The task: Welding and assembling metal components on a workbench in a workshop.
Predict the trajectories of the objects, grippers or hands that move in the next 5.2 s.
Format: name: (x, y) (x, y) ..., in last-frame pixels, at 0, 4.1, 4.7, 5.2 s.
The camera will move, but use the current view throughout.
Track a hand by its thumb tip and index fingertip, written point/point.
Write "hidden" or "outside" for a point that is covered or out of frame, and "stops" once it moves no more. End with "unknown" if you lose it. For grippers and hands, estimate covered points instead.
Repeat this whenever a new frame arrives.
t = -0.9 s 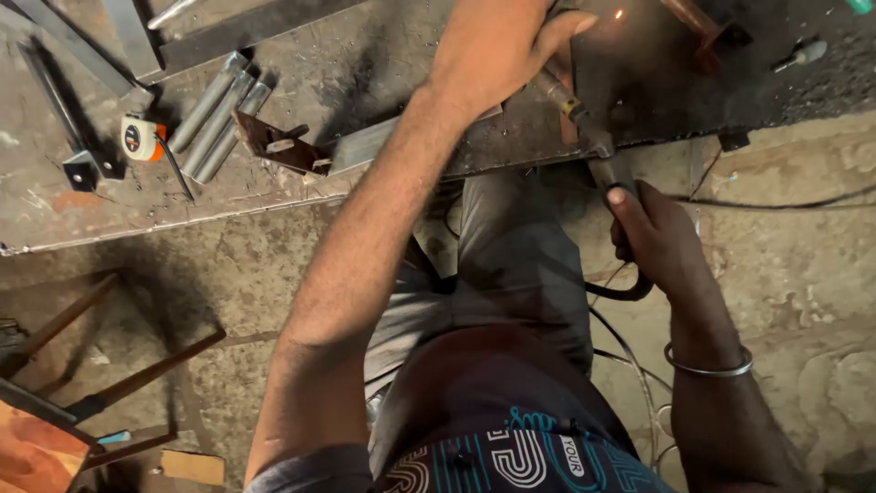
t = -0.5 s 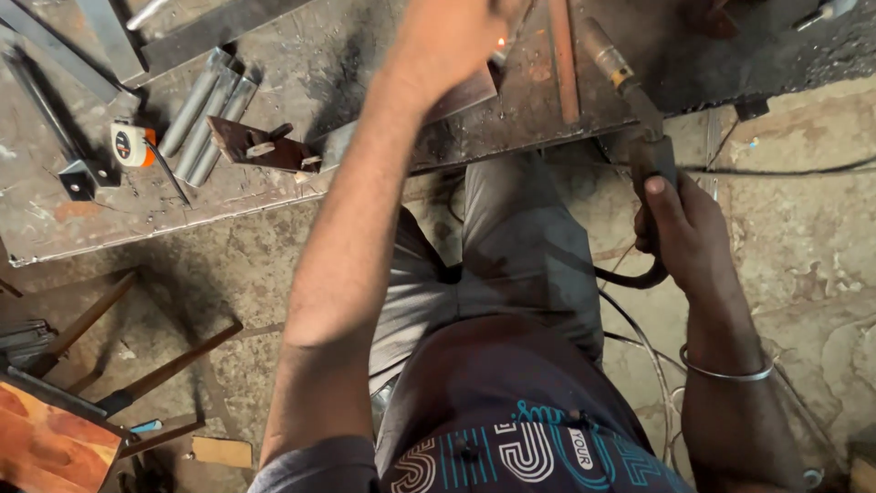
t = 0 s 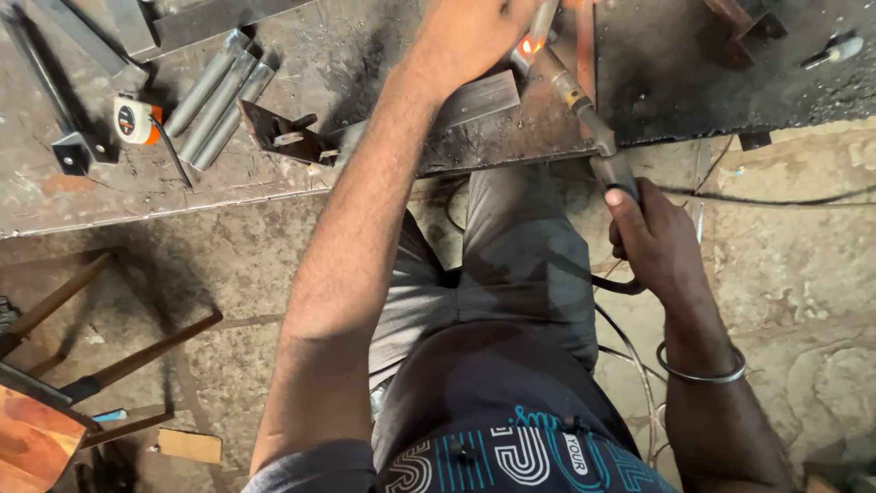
left hand: outside/(523, 1) outside/(547, 9) outside/(541, 10) outside/(540, 0)

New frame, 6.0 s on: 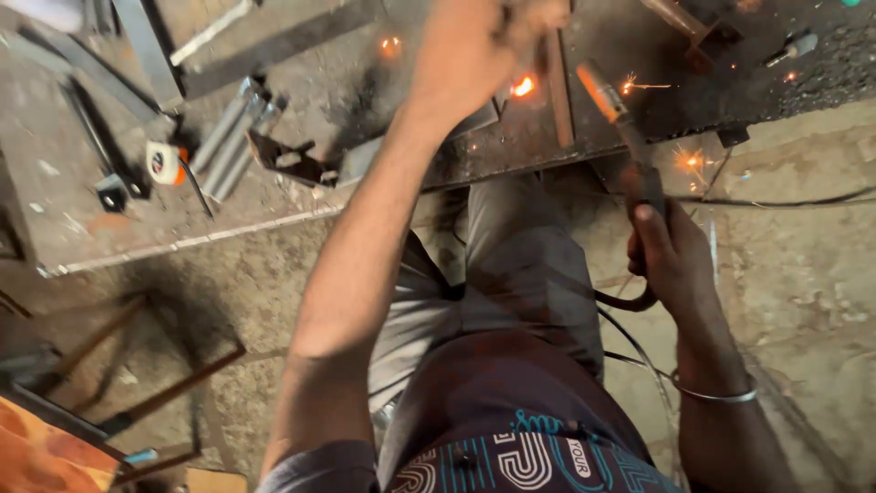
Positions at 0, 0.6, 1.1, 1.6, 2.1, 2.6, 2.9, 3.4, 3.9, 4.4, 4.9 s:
MIG welding torch: (641, 175) (651, 139) (646, 146) (643, 147) (644, 150) (646, 149) (651, 139) outside outside stops
steel rod with U-shaped bracket: hidden outside outside outside outside outside outside outside (427, 21) (346, 145) outside
left hand: (531, 10)/(513, 7) outside outside outside outside outside outside (508, 6)/(501, 6) (453, 79)/(454, 74) (383, 189)/(381, 162) (397, 54)/(399, 76)
right hand: (642, 205)/(636, 215) (653, 163)/(640, 179) (647, 168)/(634, 175) (641, 170)/(630, 185) (645, 174)/(633, 185) (647, 171)/(640, 179) (656, 159)/(647, 166) outside (650, 3)/outside (572, 4)/outside outside

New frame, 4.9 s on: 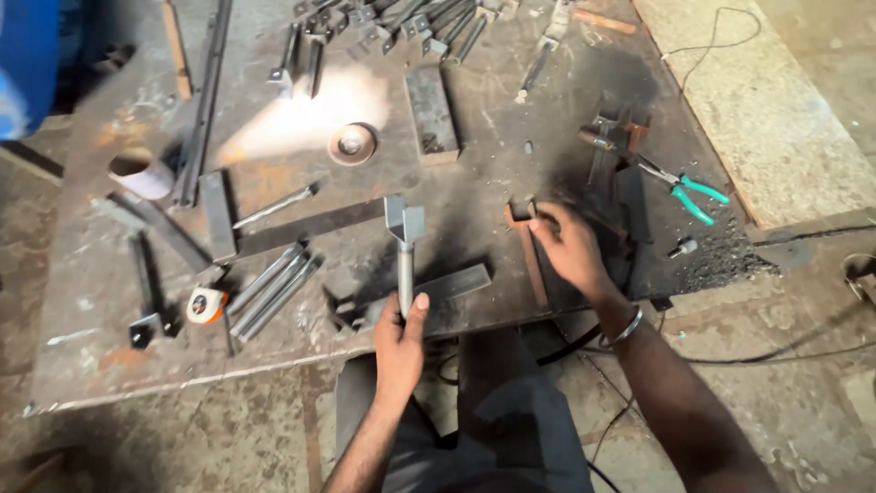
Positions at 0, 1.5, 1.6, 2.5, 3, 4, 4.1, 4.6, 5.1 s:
steel rod with U-shaped bracket: (405, 260) (430, 212) (445, 190) (461, 224) (460, 214) (448, 227) (448, 229) (450, 225) (451, 219)
long-handled hammer: hidden hidden hidden (552, 266) (590, 246) (586, 360) (584, 359) (522, 245) (516, 234)
left hand: (425, 300)/(421, 312) (441, 233)/(432, 229) (453, 211)/(446, 207) (465, 239)/(458, 233) (462, 239)/(455, 231) (430, 248)/(421, 233) (430, 251)/(420, 236) (429, 259)/(421, 249) (428, 257)/(419, 246)

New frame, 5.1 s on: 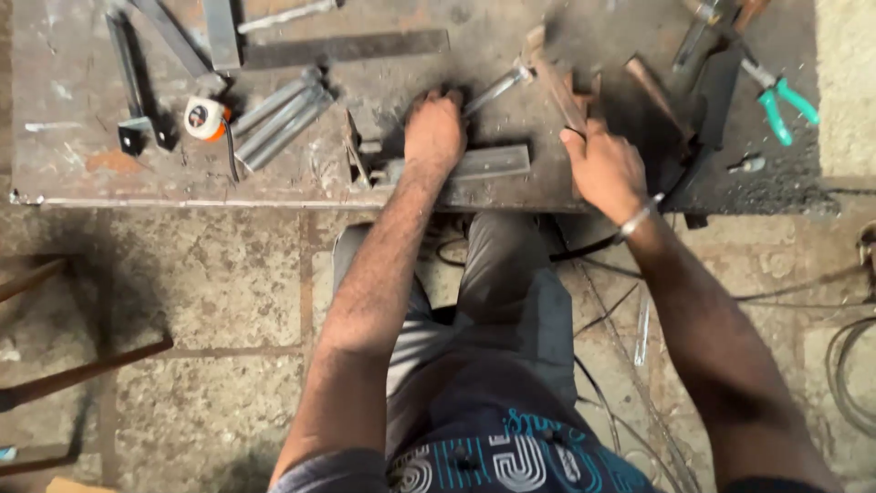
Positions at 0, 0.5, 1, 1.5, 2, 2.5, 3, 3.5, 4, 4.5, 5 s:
steel rod with U-shaped bracket: (502, 85) (503, 91) outside outside outside (452, 167) (519, 36) outside (522, 1) outside outside
long-handled hammer: (575, 120) (603, 137) (602, 239) (585, 246) (573, 255) (575, 265) (575, 258) (637, 147) (662, 46) (582, 125) (540, 219)
left hand: (465, 126)/(457, 111) (465, 124)/(457, 111) (555, 85)/(548, 64) outside (578, 26)/outside (436, 199)/(417, 196) (493, 51)/(479, 43) outside (484, 11)/outside outside (538, 55)/(551, 31)
right hand: (568, 142)/(592, 140) (584, 149)/(599, 155) (602, 244)/(586, 253) (588, 257)/(569, 261) (573, 263)/(559, 266) (574, 269)/(563, 275) (568, 263)/(558, 266) (621, 161)/(617, 149) (623, 35)/(617, 48) (577, 124)/(571, 136) (529, 223)/(524, 225)

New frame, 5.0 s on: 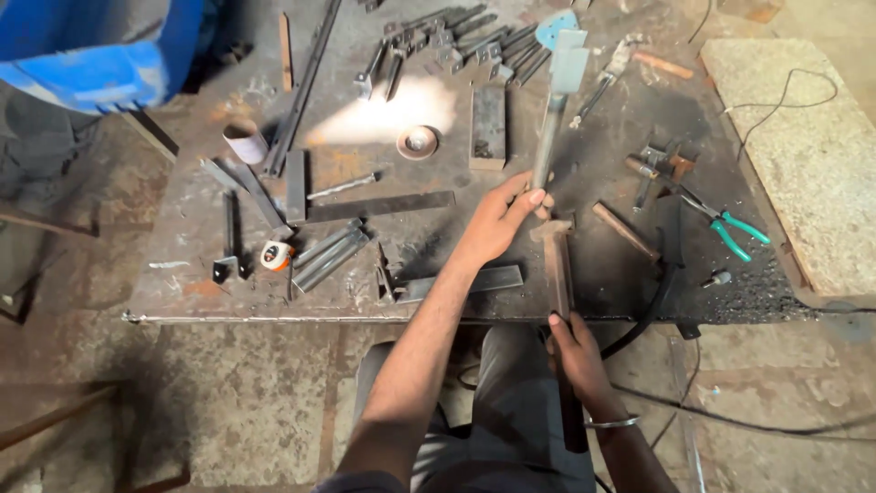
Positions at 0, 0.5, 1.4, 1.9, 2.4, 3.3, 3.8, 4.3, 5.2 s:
MIG welding torch: (669, 216) (669, 216) (669, 216) (669, 216) (669, 216) (678, 225) (735, 231) stops
steel rod with U-shaped bracket: (553, 116) (533, 143) (561, 203) (580, 142) (597, 102) stops
long-handled hammer: (563, 318) (558, 340) (609, 375) (627, 375) (617, 319) (618, 250) stops
steel rod with U-shaped bracket: (646, 181) (646, 181) (646, 181) (646, 181) (646, 181) (646, 181) (646, 181) (649, 154) (513, 284)
left hand: (538, 193)/(546, 179) (531, 215)/(535, 201) (555, 220)/(541, 231) (577, 143)/(566, 145) (580, 166)/(556, 154) (476, 339)/(479, 336) (475, 344)/(479, 341) (472, 338)/(476, 333) (488, 289)/(500, 276)
right hand: (552, 318)/(549, 322) (553, 344)/(547, 346) (589, 380)/(587, 388) (609, 378)/(608, 386) (595, 331)/(618, 308) (656, 240)/(679, 250) (700, 231)/(730, 232) (638, 176)/(642, 182) (535, 304)/(529, 302)

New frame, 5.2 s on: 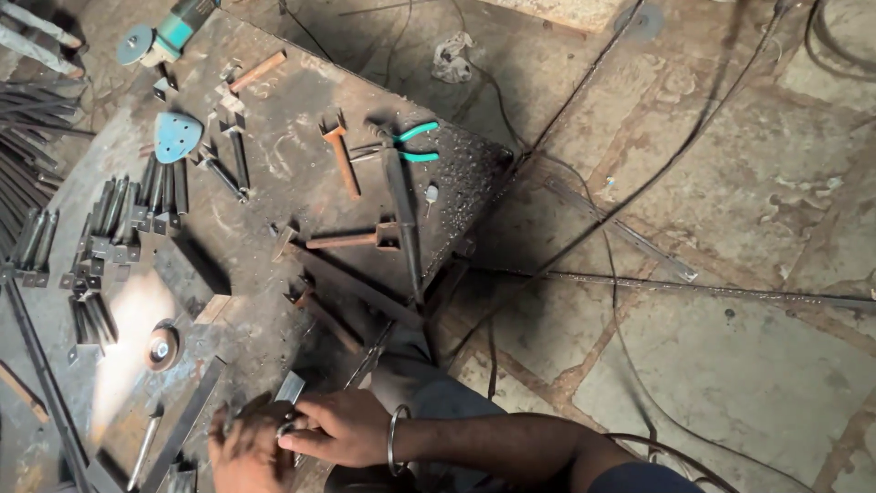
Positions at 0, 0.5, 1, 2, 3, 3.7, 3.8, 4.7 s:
MIG welding torch: (396, 171) (396, 171) (396, 171) (396, 171) (396, 171) (396, 171) (396, 171) (419, 103)
steel rod with U-shaped bracket: (287, 411) (249, 416) (202, 422) (75, 377) (12, 398) (34, 381) (25, 382) (180, 386)
left hand: (284, 428)/(280, 410) (185, 404)/(184, 405) (174, 411)/(197, 404) (132, 433)/(141, 411) (135, 374)/(134, 404) (145, 365)/(140, 395) (146, 370)/(138, 400) (174, 356)/(152, 354)
right hand: (286, 441)/(303, 420) (400, 359)/(407, 348) (409, 356)/(417, 353) (389, 370)/(394, 370) (399, 387)/(404, 378) (392, 384)/(395, 376) (392, 290)/(399, 292) (429, 132)/(447, 106)

